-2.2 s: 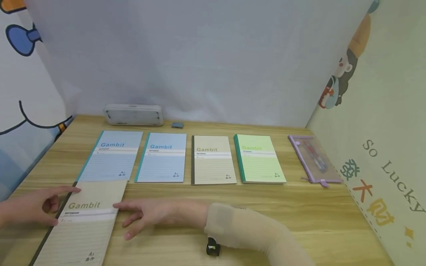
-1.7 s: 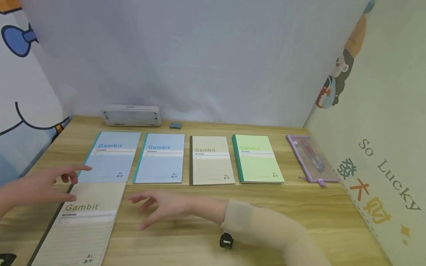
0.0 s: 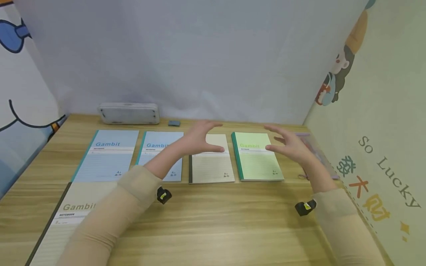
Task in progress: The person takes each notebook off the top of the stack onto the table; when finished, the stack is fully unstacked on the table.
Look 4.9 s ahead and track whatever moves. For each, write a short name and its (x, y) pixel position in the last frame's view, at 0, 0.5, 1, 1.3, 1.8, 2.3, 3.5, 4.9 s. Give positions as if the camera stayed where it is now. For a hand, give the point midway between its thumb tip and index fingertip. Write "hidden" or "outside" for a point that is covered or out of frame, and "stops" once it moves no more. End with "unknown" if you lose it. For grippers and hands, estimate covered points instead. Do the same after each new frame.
green Gambit notebook: (257, 156) (257, 156) (257, 155) (257, 156) (260, 153) (262, 149) (248, 131) (189, 158)
left hand: (220, 136) (230, 143) (235, 151) (235, 151) (239, 148) (245, 143) (227, 122) (171, 141)
right hand: (259, 136) (264, 144) (263, 151) (263, 152) (264, 149) (267, 142) (257, 125) (212, 147)

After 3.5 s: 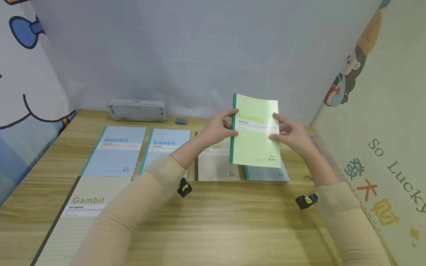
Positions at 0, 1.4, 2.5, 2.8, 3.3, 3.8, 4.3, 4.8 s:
green Gambit notebook: (256, 131) (197, 156) (161, 215) (156, 220) stops
left hand: (234, 121) (178, 139) (150, 192) (146, 199) (144, 198) (156, 177) (190, 156) (220, 147)
right hand: (264, 125) (219, 146) (185, 196) (180, 201) (179, 201) (192, 183) (225, 155) (257, 141)

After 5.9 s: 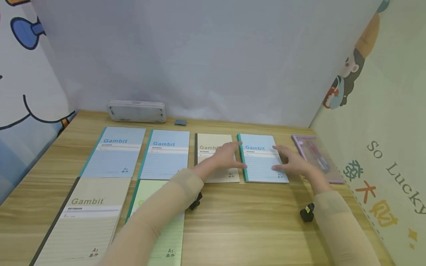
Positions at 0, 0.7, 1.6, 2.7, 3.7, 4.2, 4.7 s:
light blue Gambit notebook: (262, 157) (262, 157) (268, 151) (259, 135) (232, 169) (220, 201) (219, 223)
left hand: (240, 153) (242, 154) (243, 145) (232, 126) (209, 157) (201, 186) (200, 205)
right hand: (267, 155) (266, 156) (275, 144) (268, 129) (243, 156) (233, 185) (231, 205)

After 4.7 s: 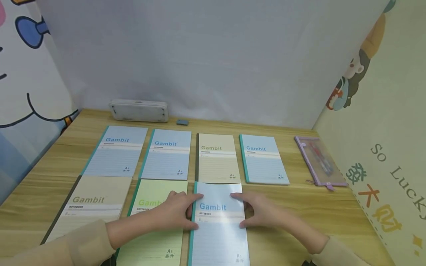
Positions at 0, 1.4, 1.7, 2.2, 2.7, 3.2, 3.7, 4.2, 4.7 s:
light blue Gambit notebook: (264, 159) (264, 159) (264, 159) (264, 159) (263, 159) (263, 159) (267, 157) (271, 155) (276, 160)
left hand: (200, 206) (231, 152) (240, 154) (242, 155) (243, 156) (245, 156) (247, 152) (248, 144) (251, 146)
right hand: (231, 206) (259, 155) (266, 150) (269, 153) (268, 157) (268, 156) (274, 151) (279, 147) (284, 148)

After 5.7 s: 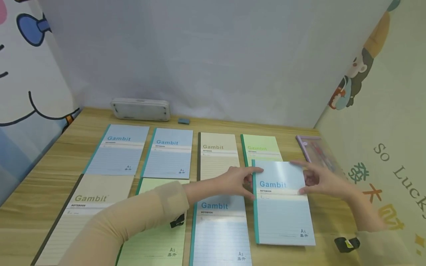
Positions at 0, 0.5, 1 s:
light blue Gambit notebook: (282, 201) (280, 216) (280, 221)
left hand: (255, 181) (249, 195) (244, 203)
right hand: (288, 173) (284, 188) (283, 194)

